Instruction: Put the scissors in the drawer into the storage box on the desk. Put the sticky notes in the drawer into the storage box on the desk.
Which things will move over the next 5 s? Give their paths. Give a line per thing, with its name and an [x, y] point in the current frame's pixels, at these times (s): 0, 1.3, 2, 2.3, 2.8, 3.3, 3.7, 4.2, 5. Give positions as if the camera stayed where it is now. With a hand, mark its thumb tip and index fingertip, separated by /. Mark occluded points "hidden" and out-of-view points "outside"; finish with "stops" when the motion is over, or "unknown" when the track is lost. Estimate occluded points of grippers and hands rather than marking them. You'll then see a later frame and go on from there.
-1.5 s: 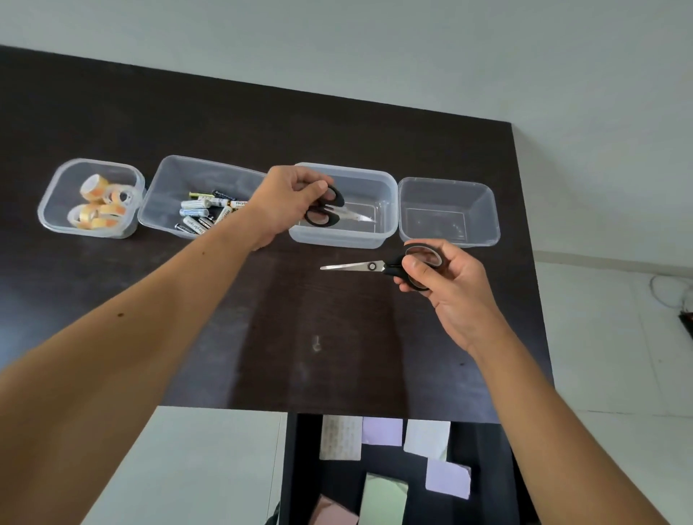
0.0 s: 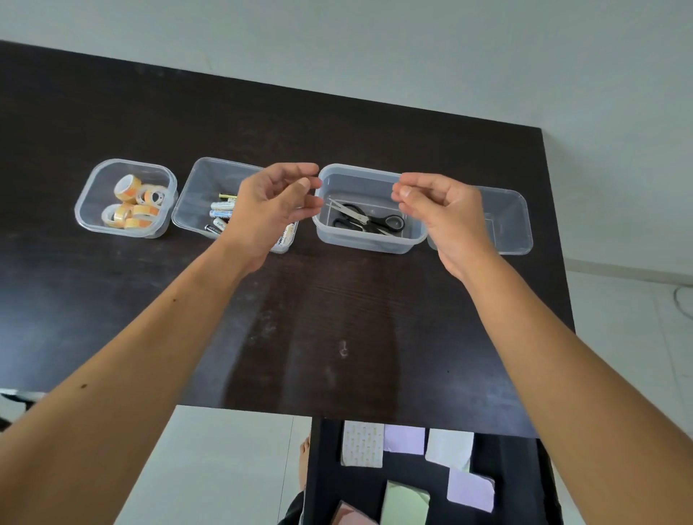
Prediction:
white patterned sticky note pad: [363, 444] [363, 444] [372, 457] [377, 465] [393, 478] hidden hidden hidden hidden
white dotted sticky note pad: [449, 448] [449, 448] [454, 465] [445, 480] [427, 472] [422, 460] [407, 456] [392, 453] [390, 453]
left hand: [305, 185]/[316, 175] [385, 445]/[385, 415] [372, 459]/[374, 433] [384, 479]/[377, 439] [395, 454]/[404, 437] [415, 467]/[405, 434] [396, 459]/[393, 440] [383, 454]/[378, 436] [378, 456]/[376, 435]
right hand: [404, 194]/[400, 182] [444, 459]/[443, 434] [451, 467]/[445, 447] [448, 475]/[447, 447] [423, 459]/[425, 431] [423, 453]/[426, 426] [426, 478]/[426, 462] [419, 519]/[416, 499] [425, 500]/[423, 483]

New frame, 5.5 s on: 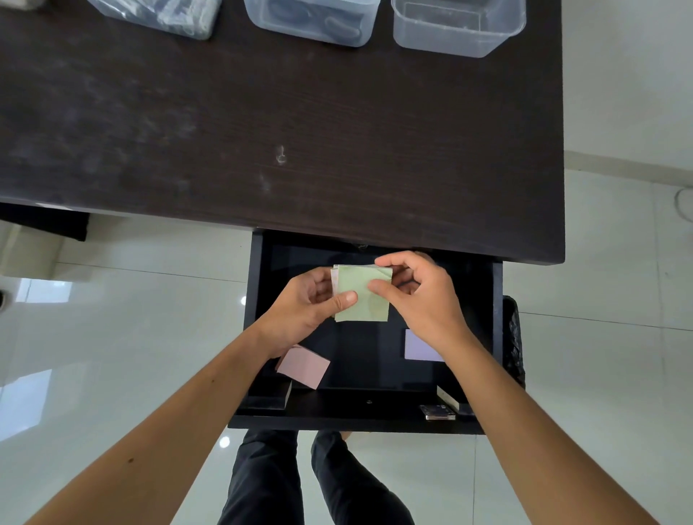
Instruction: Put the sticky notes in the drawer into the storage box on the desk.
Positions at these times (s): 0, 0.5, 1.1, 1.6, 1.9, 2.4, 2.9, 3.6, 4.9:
green sticky note pad: [362, 293] [338, 288] [342, 291] [342, 298] [349, 318] [343, 321] [342, 323] [347, 322] [338, 260]
purple sticky note pad: [373, 281] [373, 281] [392, 290] [379, 302] [361, 304] [351, 305] [350, 308] [328, 296] hidden
purple sticky note pad: [421, 346] [421, 346] [421, 346] [421, 346] [421, 346] [421, 346] [415, 355] [338, 315] [312, 282]
pink sticky note pad: [303, 366] [303, 366] [303, 366] [303, 366] [303, 366] [303, 366] [303, 366] [303, 366] [316, 354]
left hand: [353, 294]/[352, 276] [331, 287]/[327, 271] [334, 294]/[326, 263] [341, 300]/[337, 269] [357, 302]/[341, 271] [344, 307]/[333, 272] [344, 310]/[332, 274] [346, 309]/[337, 271] [339, 288]/[330, 251]
right hand: [372, 283]/[377, 264] [377, 292]/[382, 267] [406, 294]/[404, 284] [398, 294]/[392, 279] [377, 294]/[383, 279] [422, 355]/[419, 320] [412, 345]/[412, 335] [370, 298]/[371, 274] [324, 366]/[327, 338]

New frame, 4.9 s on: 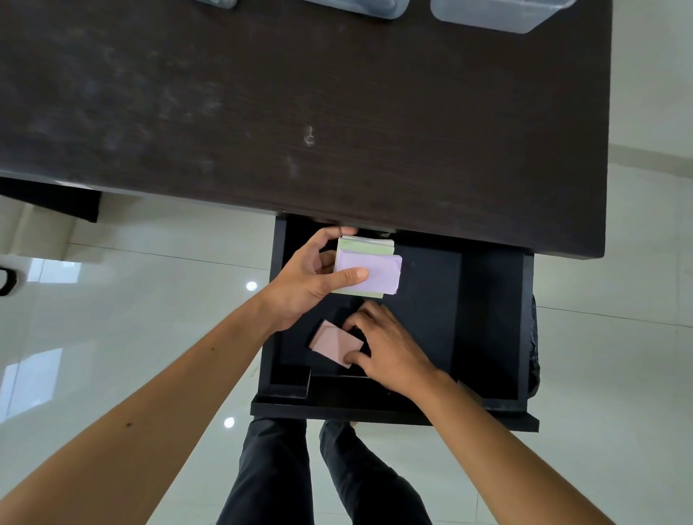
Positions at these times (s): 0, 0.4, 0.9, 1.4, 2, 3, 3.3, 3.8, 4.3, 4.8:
green sticky note pad: [365, 249] [364, 252] [363, 257] [372, 254] [383, 263] [485, 115] outside outside outside outside
purple sticky note pad: [369, 273] [370, 278] [370, 283] [357, 271] [360, 280] outside outside hidden hidden hidden
pink sticky note pad: [336, 343] [348, 347] [401, 330] [392, 279] [395, 288] [523, 73] outside outside outside outside
left hand: [366, 278]/[354, 239] [366, 282]/[355, 238] [364, 285]/[354, 243] [373, 277]/[357, 243] [386, 302]/[372, 251] [499, 55]/[479, 32] outside outside outside outside
right hand: [344, 356]/[346, 328] [355, 362]/[352, 329] [415, 335]/[405, 306] [401, 285]/[409, 250] [401, 288]/[409, 265] [554, 84]/[555, 43] outside outside outside outside

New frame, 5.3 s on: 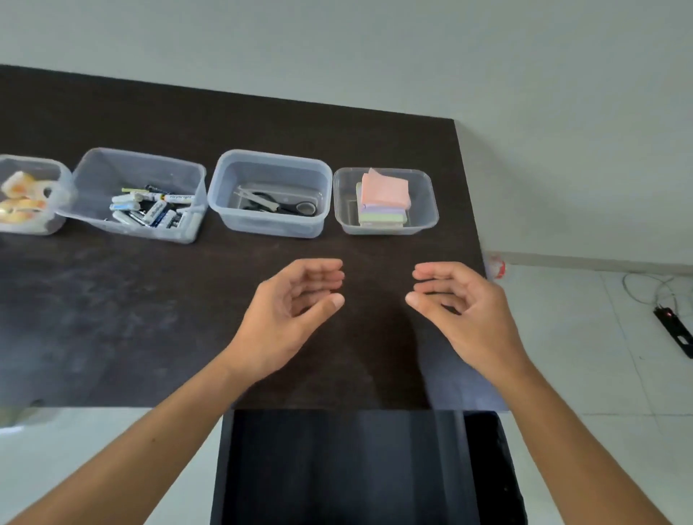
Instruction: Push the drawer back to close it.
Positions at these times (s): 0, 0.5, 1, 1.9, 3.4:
black desk drawer: [344, 471] [344, 471] [345, 475] [343, 407] hidden
left hand: [339, 301]/[338, 268] outside outside [296, 438]/[277, 365] [296, 436]/[282, 373]
right hand: [410, 299]/[417, 272] outside outside [377, 435]/[411, 364] [389, 427]/[402, 376]

